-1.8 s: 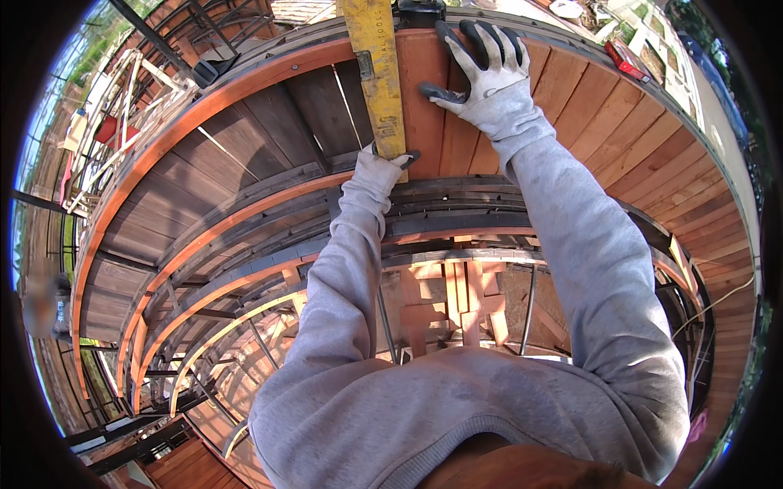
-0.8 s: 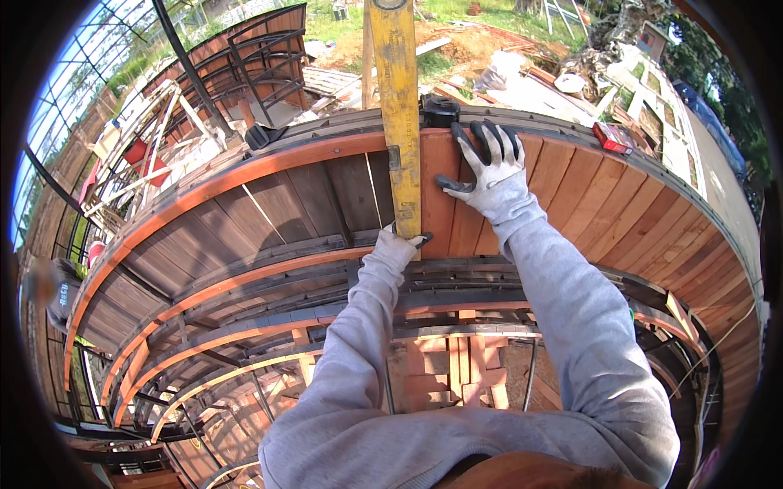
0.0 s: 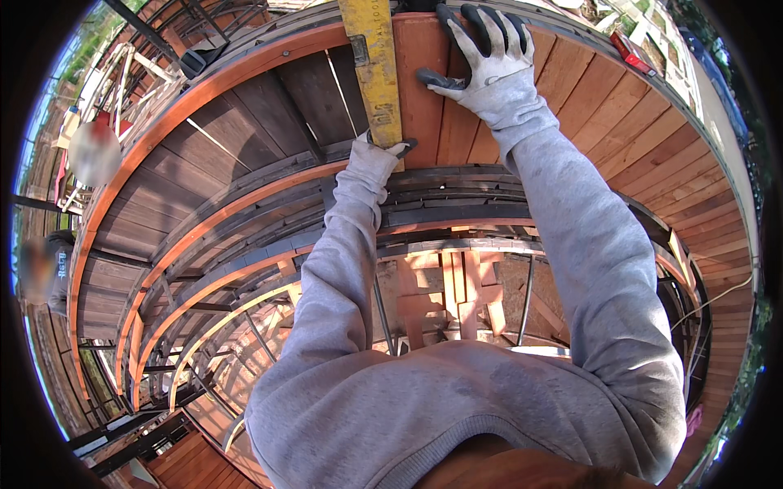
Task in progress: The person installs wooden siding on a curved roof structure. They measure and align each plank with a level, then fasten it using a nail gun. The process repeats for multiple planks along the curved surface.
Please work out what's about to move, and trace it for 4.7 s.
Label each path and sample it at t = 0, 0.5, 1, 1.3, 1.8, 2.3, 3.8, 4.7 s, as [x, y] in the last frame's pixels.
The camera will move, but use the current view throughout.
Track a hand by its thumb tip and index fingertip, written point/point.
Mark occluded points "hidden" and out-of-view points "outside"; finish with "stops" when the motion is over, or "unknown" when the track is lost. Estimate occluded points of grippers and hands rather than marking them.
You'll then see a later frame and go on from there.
yellow spirit level: [373, 51] [372, 45] outside [369, 3] [376, 57] [370, 32] [373, 6] [369, 10]
right hand: [430, 77]/[448, 9] [429, 82]/[451, 19] [432, 78]/[448, 26] [431, 77]/[456, 21] [432, 74]/[448, 13] [428, 77]/[464, 15] [431, 75]/[446, 23] [427, 75]/[461, 15]

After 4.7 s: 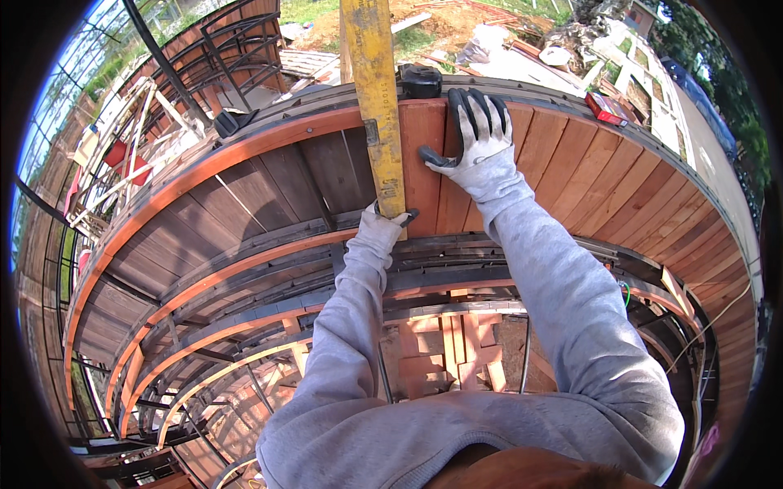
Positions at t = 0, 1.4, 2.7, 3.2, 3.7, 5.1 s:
yellow spirit level: [377, 88] [384, 94] [381, 83] [373, 72] [374, 85] [388, 131]
left hand: [411, 212]/[401, 203] [414, 215]/[401, 204] [408, 214]/[402, 203] [410, 212]/[399, 201] [409, 213]/[402, 204] [411, 199]/[380, 170]
right hand: [427, 152]/[454, 99] [427, 156]/[442, 104] [426, 153]/[443, 106] [424, 152]/[456, 98] [424, 151]/[455, 95] [427, 137]/[456, 80]

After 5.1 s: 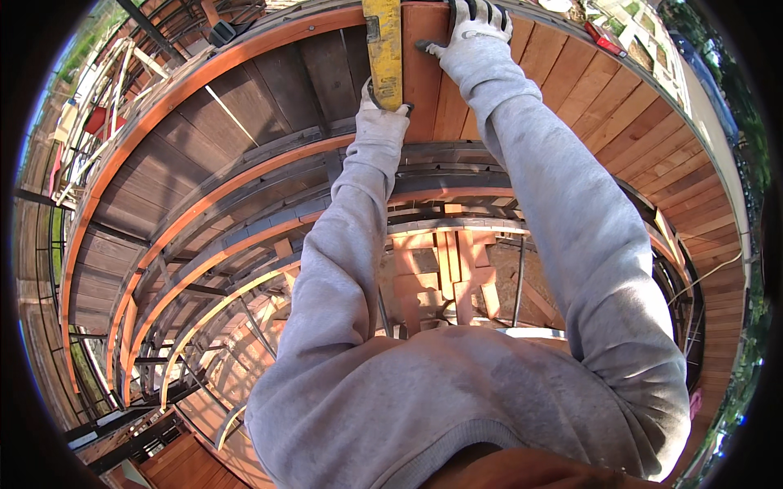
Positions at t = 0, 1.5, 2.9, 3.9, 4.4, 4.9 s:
yellow spirit level: [384, 43] [359, 324] hidden hidden [402, 279] hidden
orange nail gun: [597, 198] [597, 198] [597, 198] [597, 198] [597, 198] [570, 190]
left hand: [408, 107]/[376, 80] [382, 382]/[365, 379] [383, 225]/[365, 204] [412, 125]/[406, 115] [403, 123]/[395, 116] [413, 126]/[402, 118]
right hand: [426, 43]/outside [450, 34]/outside [427, 42]/outside [419, 47]/outside [525, 204]/[547, 174] [575, 217]/[580, 177]

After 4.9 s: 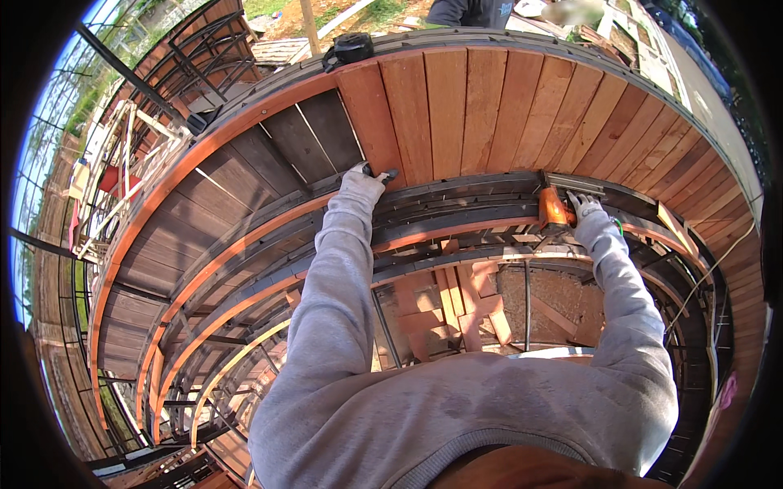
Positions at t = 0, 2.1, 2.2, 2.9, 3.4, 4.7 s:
orange nail gun: [559, 205] [380, 156] [381, 152] [400, 121] [376, 127] [558, 322]
left hand: [389, 174]/[379, 167] [396, 166]/[389, 159] [395, 167]/[388, 161] [394, 173]/[387, 166] [394, 174]/[386, 167] [372, 175]/[365, 170]
right hand: [569, 232]/[568, 189] [396, 172]/[386, 129] [398, 168]/[387, 126] [406, 138]/[404, 109] [387, 146]/[382, 108] [550, 334]/[549, 323]

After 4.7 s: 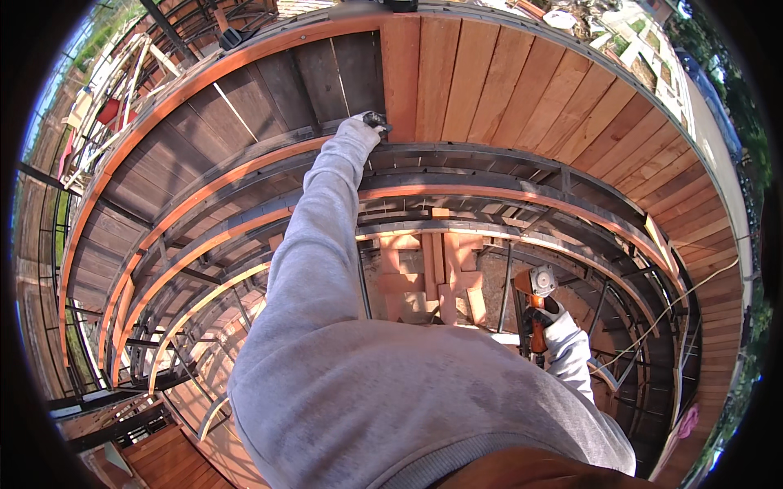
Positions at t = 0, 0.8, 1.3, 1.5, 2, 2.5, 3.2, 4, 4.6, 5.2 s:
orange nail gun: [537, 303] [503, 320] [502, 325] [499, 324] [462, 210] [405, 176] [401, 177] [476, 178] [483, 179] [496, 183]
left hand: [382, 129]/[375, 123] [379, 129]/[379, 126] [386, 129]/[382, 123] [387, 127]/[383, 122] [372, 126]/[373, 123] [375, 121]/[376, 121] [378, 119]/[375, 122] [373, 125]/[375, 121] [368, 125]/[373, 118] [333, 233]/[337, 227]
right hand: [528, 313]/[528, 303] [496, 338]/[508, 327] [493, 341]/[505, 329] [496, 340]/[508, 328] [474, 231]/[476, 195] [422, 190]/[419, 157] [423, 182]/[421, 165] [488, 198]/[485, 161] [493, 205]/[492, 161] [523, 236]/[536, 209]

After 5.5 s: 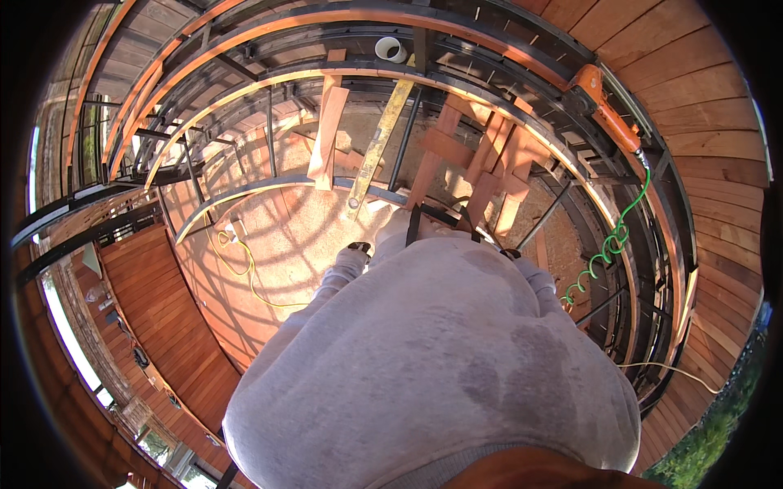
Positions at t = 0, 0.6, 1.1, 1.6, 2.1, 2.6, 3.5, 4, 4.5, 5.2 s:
light brown wooden plank: [328, 132] [328, 132] [330, 124] [322, 143] [430, 150] [431, 160] outside outside stops
left hand: [370, 253]/[370, 249] [338, 214]/[332, 216] [338, 165]/[314, 156] [327, 191]/[307, 176] [402, 192]/[402, 155] [415, 168]/[416, 151] outside outside outside outside
right hand: [505, 258]/[508, 254] [516, 237]/[529, 239] [509, 313]/[520, 318] [477, 275]/[488, 274] [415, 173]/[429, 163] [479, 155]/[482, 116] unknown

